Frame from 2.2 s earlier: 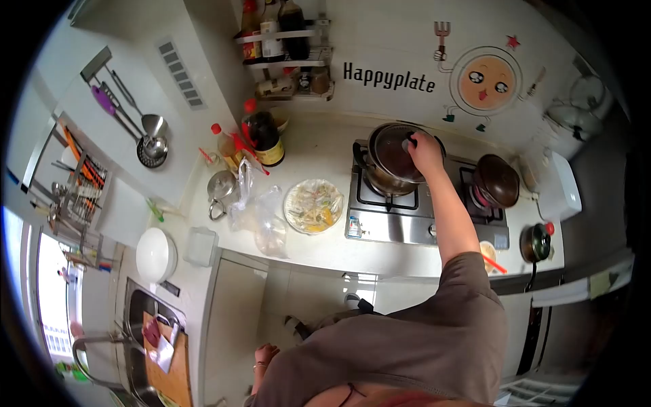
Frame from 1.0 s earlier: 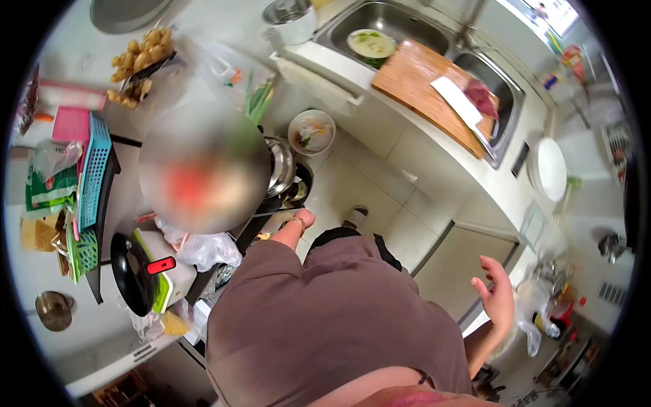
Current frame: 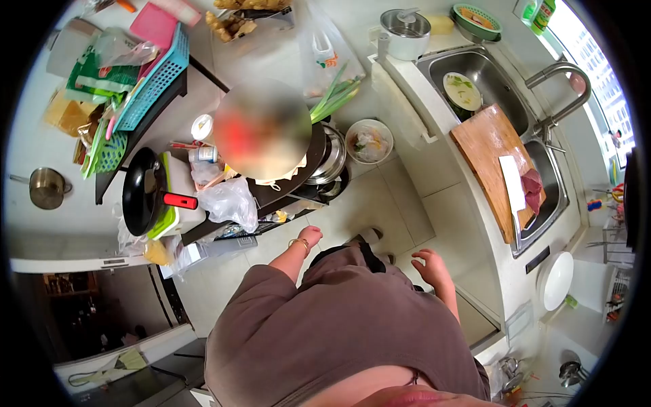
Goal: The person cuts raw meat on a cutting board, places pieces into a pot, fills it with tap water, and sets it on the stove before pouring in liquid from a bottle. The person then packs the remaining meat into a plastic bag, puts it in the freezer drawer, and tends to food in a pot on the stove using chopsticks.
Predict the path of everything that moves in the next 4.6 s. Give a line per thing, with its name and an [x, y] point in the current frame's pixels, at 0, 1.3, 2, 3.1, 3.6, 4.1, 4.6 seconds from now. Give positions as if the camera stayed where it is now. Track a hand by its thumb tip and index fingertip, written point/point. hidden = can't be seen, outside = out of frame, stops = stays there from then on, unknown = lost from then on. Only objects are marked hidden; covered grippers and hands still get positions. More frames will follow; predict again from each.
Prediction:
translucent white plastic bag: [230, 201] [230, 201] [230, 201] [230, 201] [230, 199] [251, 228] [316, 270]
left hand: [321, 235]/[320, 231] [350, 252]/[358, 246] [266, 266]/[274, 259] [234, 286]/[242, 282] [207, 233]/[205, 216] [205, 223]/[215, 226] [302, 252]/[317, 263]
right hand: [414, 261]/[415, 254] [366, 329]/[369, 326] [279, 349]/[280, 348] [235, 387]/[236, 387] [248, 363]/[246, 362] [268, 319]/[276, 315] [295, 314]/[318, 314]

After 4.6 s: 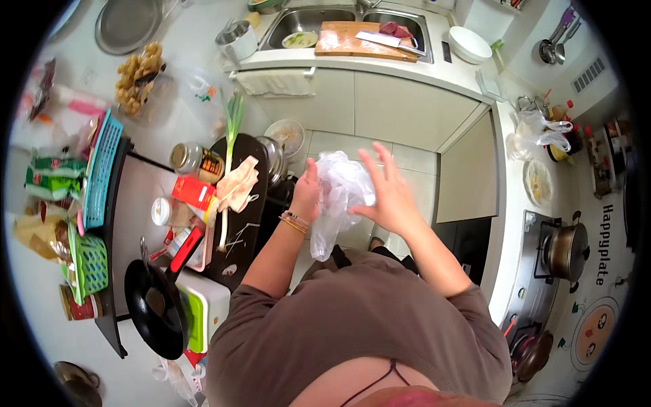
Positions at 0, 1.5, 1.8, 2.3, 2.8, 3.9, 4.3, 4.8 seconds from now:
translucent white plastic bag: [340, 193] [388, 74] outside [312, 29] [316, 29] [311, 35] [322, 26] [327, 9]
piece of raw red meat: [389, 27] [389, 27] [389, 27] [389, 27] [389, 27] [383, 31] [381, 18] [334, 41]
left hand: [309, 159]/[329, 166] [346, 37]/[360, 30] outside [276, 18]/[261, 16] [278, 16]/[268, 10] [293, 18]/[277, 19] [305, 7]/[290, 9] outside
right hand: [361, 198]/[367, 152] [438, 90]/[436, 73] outside [359, 12]/outside [357, 17]/outside [391, 26]/[378, 24] [385, 17]/[377, 11] [332, 31]/[326, 32]

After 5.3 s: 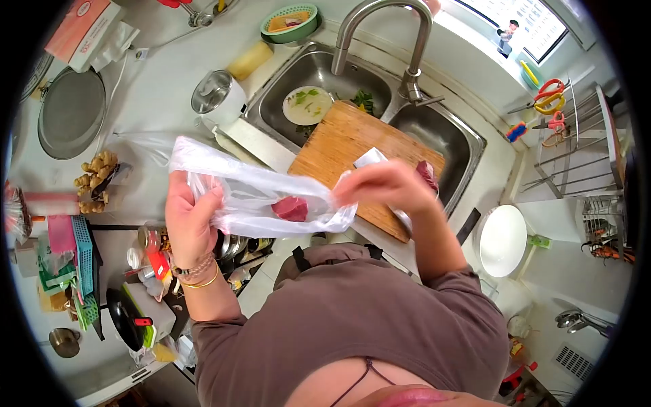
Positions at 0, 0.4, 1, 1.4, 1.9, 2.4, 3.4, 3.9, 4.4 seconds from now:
translucent white plastic bag: [262, 195] [256, 192] [262, 202] [246, 202] [267, 174] [306, 172] [321, 147] [321, 156] [326, 157]
piece of raw red meat: [290, 209] [273, 205] hidden hidden hidden hidden hidden hidden hidden
left hand: [219, 187]/[202, 152] [220, 197]/[208, 159] [261, 216]/[254, 175] [233, 190]/[233, 158] [244, 170]/[249, 136] [255, 157]/[253, 136] [317, 186]/[333, 159] [313, 194]/[317, 173] [325, 204]/[337, 177]
right hand: [361, 195]/[344, 191] [424, 183]/[418, 168] [267, 210]/[259, 197] [269, 208]/[262, 198] [318, 180]/[316, 173] [314, 176]/[314, 161] [355, 165]/[359, 149] [350, 205]/[342, 169] [352, 151]/[362, 142]

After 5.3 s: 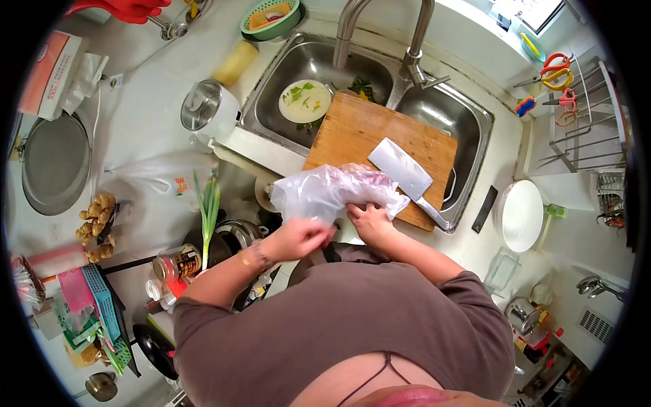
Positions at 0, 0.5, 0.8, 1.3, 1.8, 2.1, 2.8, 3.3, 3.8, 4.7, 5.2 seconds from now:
translucent white plastic bag: [338, 192] [335, 189] [338, 186] [313, 241] [242, 344] [234, 387] outside outside outside stops
left hand: [323, 241]/[331, 234] [339, 193]/[357, 178] [333, 192]/[348, 173] [308, 264]/[282, 229] [248, 340]/[240, 339] [241, 382]/[241, 385] outside outside outside outside outside
right hand: [361, 227]/[353, 215] [371, 219]/[360, 198] [369, 200]/[359, 173] [330, 201]/[317, 215] [234, 340]/[228, 345] [227, 386]/[226, 388] outside outside outside outside outside

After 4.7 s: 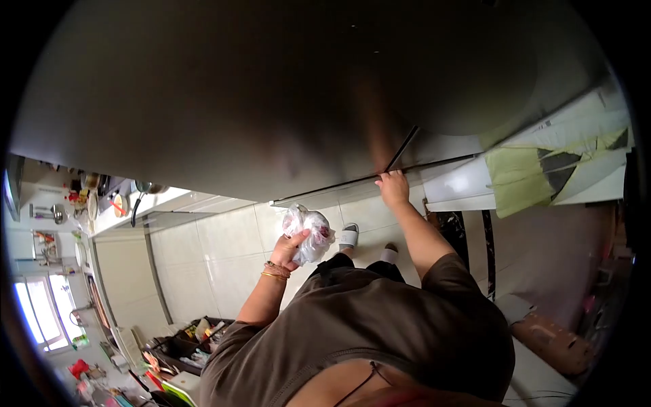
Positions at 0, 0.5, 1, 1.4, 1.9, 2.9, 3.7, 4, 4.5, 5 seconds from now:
translucent white plastic bag: [308, 232] [315, 238] [351, 238] [403, 227] [394, 218] [402, 213] [397, 213] stops
freezer drawer: [376, 180] [384, 225] [395, 257] [395, 257] [395, 257] [395, 257] [395, 257] [395, 257] [387, 253] [378, 220]
left hand: [307, 232]/[309, 221] [314, 241]/[312, 228] [351, 237]/[349, 228] [398, 219]/[389, 212] [391, 213]/[395, 205] [392, 230]/[385, 223] [394, 242]/[391, 224] [400, 237]/[387, 226] [379, 266]/[378, 254] [362, 294]/[361, 286]
right hand: [377, 183]/[381, 175] [391, 243]/[391, 233] [397, 265]/[394, 250] [408, 228]/[412, 205] [418, 208]/[406, 197] [423, 232]/[422, 218] [416, 226]/[422, 217] [411, 239]/[417, 225] [421, 254]/[421, 246] [420, 246]/[419, 242]

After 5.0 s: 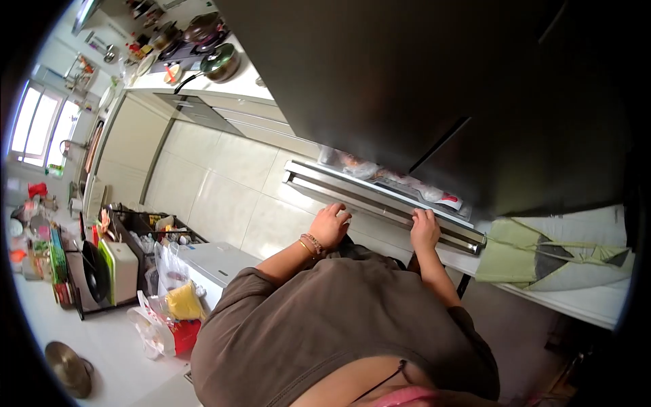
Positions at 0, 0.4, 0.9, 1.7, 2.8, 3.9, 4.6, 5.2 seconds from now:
freezer drawer: [382, 205] [392, 175] [392, 175] hidden hidden hidden hidden hidden
pair of red chopsticks: [171, 73] [171, 73] [171, 73] [171, 73] [171, 73] [120, 90] [94, 139] [102, 115]
left hand: [346, 225]/[350, 215] [296, 247]/[295, 239] [215, 216]/[212, 205] [146, 174]/[145, 169] [145, 131]/[147, 133] [119, 141]/[121, 142] [87, 141]/[90, 139] [114, 175]/[116, 176]
right hand: [416, 217]/[416, 213] [387, 205]/[389, 197] [333, 208]/[337, 207] [145, 132]/[147, 132] [174, 77]/[174, 78] [122, 80]/[121, 83] [89, 132]/[89, 134] [99, 106]/[98, 109]

